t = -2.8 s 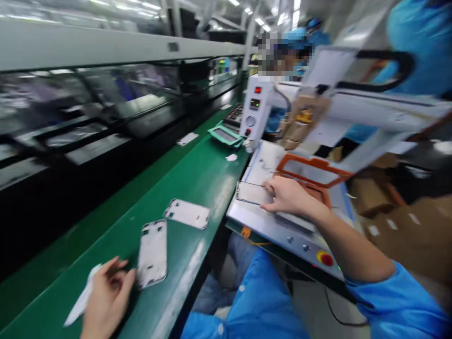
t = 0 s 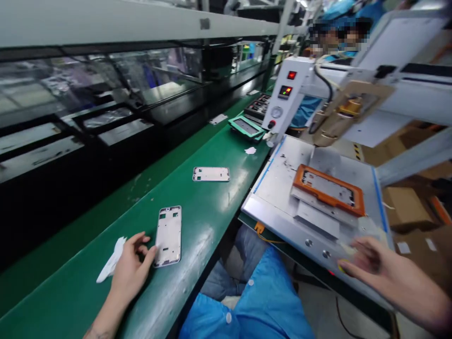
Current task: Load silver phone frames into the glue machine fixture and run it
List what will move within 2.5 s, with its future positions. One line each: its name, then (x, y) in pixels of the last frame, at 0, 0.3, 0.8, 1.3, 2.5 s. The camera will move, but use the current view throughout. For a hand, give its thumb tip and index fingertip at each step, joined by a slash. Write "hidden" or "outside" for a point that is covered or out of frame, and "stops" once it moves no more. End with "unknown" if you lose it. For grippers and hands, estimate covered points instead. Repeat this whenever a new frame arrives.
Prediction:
silver phone frame: (211, 174) (211, 173) (171, 154) (175, 150) (175, 150)
silver phone frame: hidden outside outside outside (166, 234)
left hand: (155, 246)/(143, 234) (152, 246)/(145, 235) (149, 248)/(146, 235) (39, 250)/outside (148, 198)/(140, 194)
right hand: (333, 256)/(341, 243) (214, 188)/(226, 164) (169, 163)/(176, 147) (192, 210)/(188, 196) unknown

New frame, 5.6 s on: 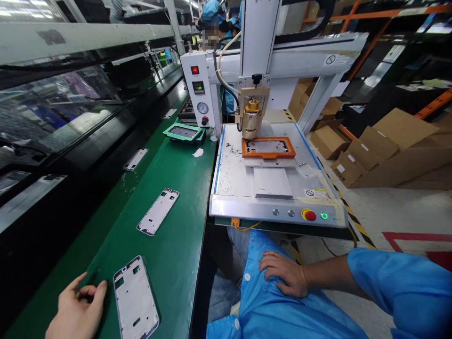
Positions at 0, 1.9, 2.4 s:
silver phone frame: (268, 147) (260, 163) (173, 253)
left hand: (105, 276)/(86, 278) (104, 276)/(91, 273) (100, 277)/(90, 269)
right hand: (279, 291)/(263, 284) (268, 168)/(280, 153) (194, 247)/(181, 237)

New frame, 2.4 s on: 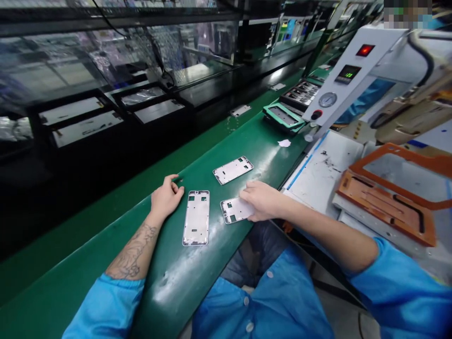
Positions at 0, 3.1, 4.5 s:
silver phone frame: (238, 209) (230, 203) (202, 139)
right hand: (250, 217)/(245, 202) (434, 308)/outside (202, 145)/(209, 131)

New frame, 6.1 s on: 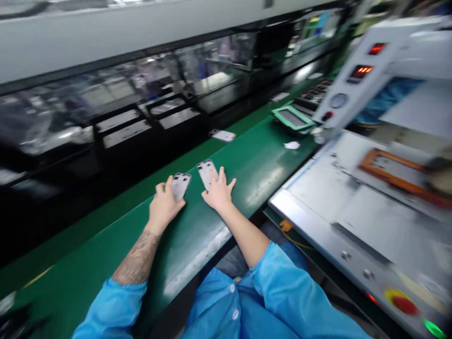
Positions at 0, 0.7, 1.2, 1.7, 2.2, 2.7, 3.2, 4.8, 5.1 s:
silver phone frame: (397, 170) (397, 170) (397, 170) (397, 170) (397, 170) (397, 170) (397, 170) hidden (246, 165)
silver phone frame: (209, 176) (243, 168) (241, 171) (243, 170) (242, 169) (246, 201) (256, 211) (247, 219) (238, 214)
silver phone frame: (179, 186) (205, 184) (202, 183) stops
left hand: (182, 199)/(170, 178) (207, 195)/(194, 179) (202, 194)/(193, 178) (203, 192)/(193, 179) (204, 190)/(193, 177) (232, 213)/(236, 192) (249, 219)/(253, 198) (244, 241)/(247, 209) (244, 231)/(241, 199)
right hand: (205, 192)/(210, 170) (243, 184)/(250, 165) (243, 185)/(250, 168) (242, 183)/(249, 168) (238, 183)/(250, 165) (244, 225)/(258, 193) (345, 213)/(346, 216) unknown

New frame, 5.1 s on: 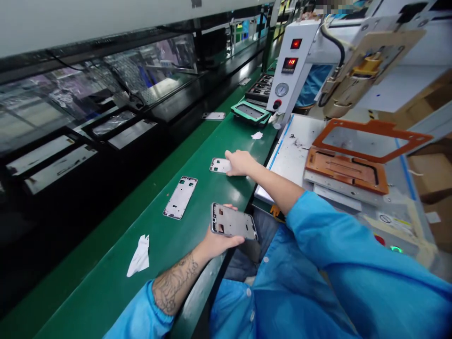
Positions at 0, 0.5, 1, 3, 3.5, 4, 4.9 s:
silver phone frame: (224, 166) (226, 160) (226, 160) (226, 160) (201, 150) (195, 140) (195, 140)
silver phone frame: (234, 222) (266, 217) (343, 161) (348, 145) stops
silver phone frame: (181, 197) (181, 197) (181, 197) (181, 197) (181, 197) (181, 197) (197, 198)
left hand: (243, 236)/(229, 202) (253, 247)/(238, 209) (244, 230)/(234, 206) (219, 223)/(219, 211) (225, 226)/(226, 215) (226, 229)/(226, 216) (236, 256)/(243, 248)
right hand: (229, 177)/(226, 161) (274, 228)/(265, 195) (336, 177)/(342, 152) (315, 214)/(316, 208) (204, 157)/(211, 144) (190, 174)/(189, 167) (195, 234)/(202, 221)

